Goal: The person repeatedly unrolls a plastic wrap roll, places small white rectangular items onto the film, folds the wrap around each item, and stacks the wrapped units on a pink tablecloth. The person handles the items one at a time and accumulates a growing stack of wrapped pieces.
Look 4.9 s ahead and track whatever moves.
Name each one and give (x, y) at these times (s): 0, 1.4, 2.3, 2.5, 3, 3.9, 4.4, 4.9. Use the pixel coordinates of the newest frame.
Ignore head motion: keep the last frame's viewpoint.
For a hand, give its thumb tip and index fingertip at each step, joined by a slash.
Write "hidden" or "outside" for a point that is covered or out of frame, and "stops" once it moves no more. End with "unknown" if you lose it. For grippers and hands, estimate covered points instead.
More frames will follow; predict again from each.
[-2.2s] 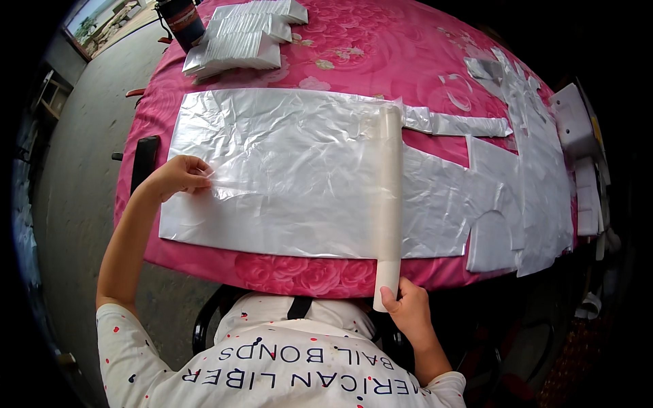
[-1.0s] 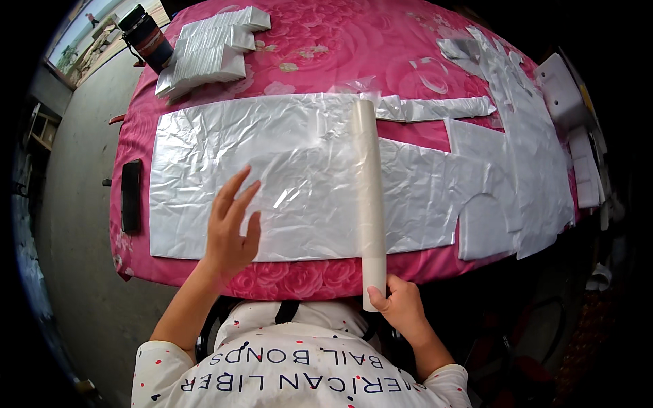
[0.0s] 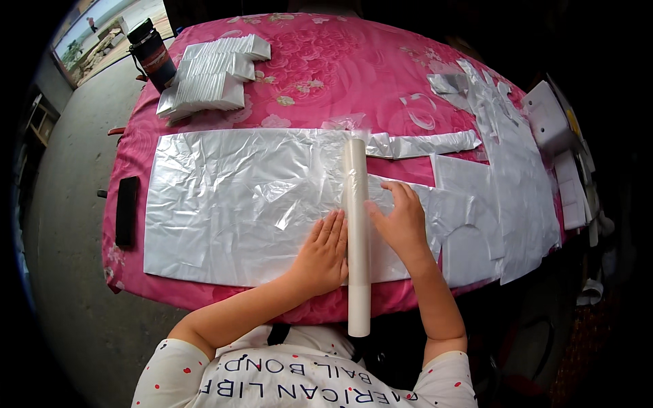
translucent white plastic bag: (286, 206) (281, 205) (233, 209) (235, 209) (240, 209) (246, 209) (258, 209) (261, 208)
left hand: (346, 257)/(345, 221) (348, 259)/(346, 223) (198, 246)/(191, 217) (140, 215)/(118, 198) (144, 190)/(119, 187) (142, 190)/(121, 189) (241, 201)/(227, 159) (325, 252)/(331, 224)
right hand: (367, 206)/(382, 188) (469, 120)/(466, 116) (295, 224)/(284, 211) (304, 234)/(293, 222) (329, 238)/(322, 224) (344, 242)/(341, 232) (370, 256)/(369, 239) (365, 270)/(374, 245)

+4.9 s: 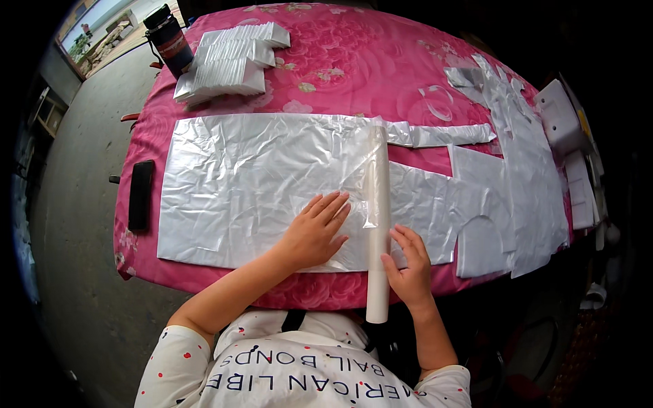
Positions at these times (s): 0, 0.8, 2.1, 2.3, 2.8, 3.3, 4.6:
white plastic tube roller: (379, 221) (363, 224) (190, 210) (198, 211) (249, 179) (279, 193) (263, 264)
translucent white plastic bag: (281, 192) (266, 191) (188, 191) (196, 188) (253, 148) (283, 161) (272, 246)
left hand: (344, 238)/(351, 209) (309, 213)/(323, 203) (215, 296)/(179, 266) (218, 300)/(207, 271) (254, 294)/(265, 265) (287, 305)/(281, 287) (241, 314)/(256, 313)
right hand: (384, 256)/(393, 231) (355, 275)/(356, 235) (161, 195)/(154, 175) (186, 207)/(208, 168) (221, 185)/(232, 171) (250, 211)/(259, 188) (315, 172)/(313, 179)

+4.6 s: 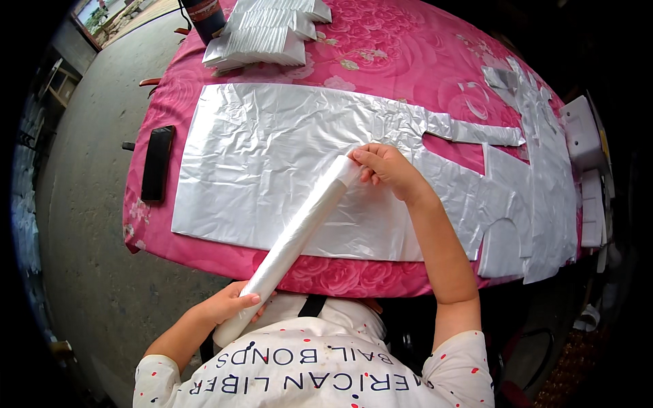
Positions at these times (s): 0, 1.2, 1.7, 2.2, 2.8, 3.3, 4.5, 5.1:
white plastic tube roller: (289, 245) (312, 291) (360, 215) (363, 217) (357, 230) (379, 116) (375, 126) (375, 126)
translucent white plastic bag: (302, 226) (375, 185) (365, 164) (364, 167) (354, 175) (353, 186) (360, 180) (358, 174)
left hand: (262, 298)/(274, 296) (247, 310)/(251, 289) (336, 278)/(354, 235) (343, 298)/(354, 246) (348, 300)/(364, 258) (345, 295)/(365, 268) (335, 220)/(331, 177) (349, 226)/(352, 185)
right hand: (355, 153)/(351, 160) (433, 123)/(431, 125) (398, 114)/(397, 114) (371, 242)/(369, 205) (373, 240)/(360, 216) (385, 130)/(378, 103) (365, 200)/(365, 205) (365, 206)/(372, 177)

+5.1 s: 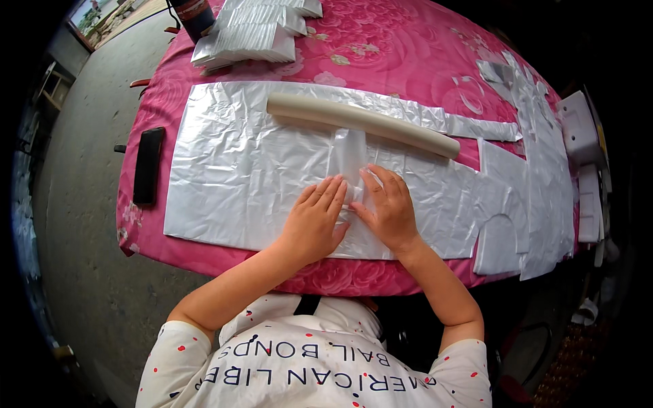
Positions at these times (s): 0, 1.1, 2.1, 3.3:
translucent white plastic bag: (349, 171) (342, 195) (345, 180) (260, 284)
left hand: (341, 224)/(343, 183) (321, 225)/(332, 199) (370, 236)/(350, 167) (263, 293)/(268, 296)
right hand: (357, 204)/(363, 175) (358, 220)/(354, 212) (358, 200)/(359, 209) (257, 293)/(242, 266)

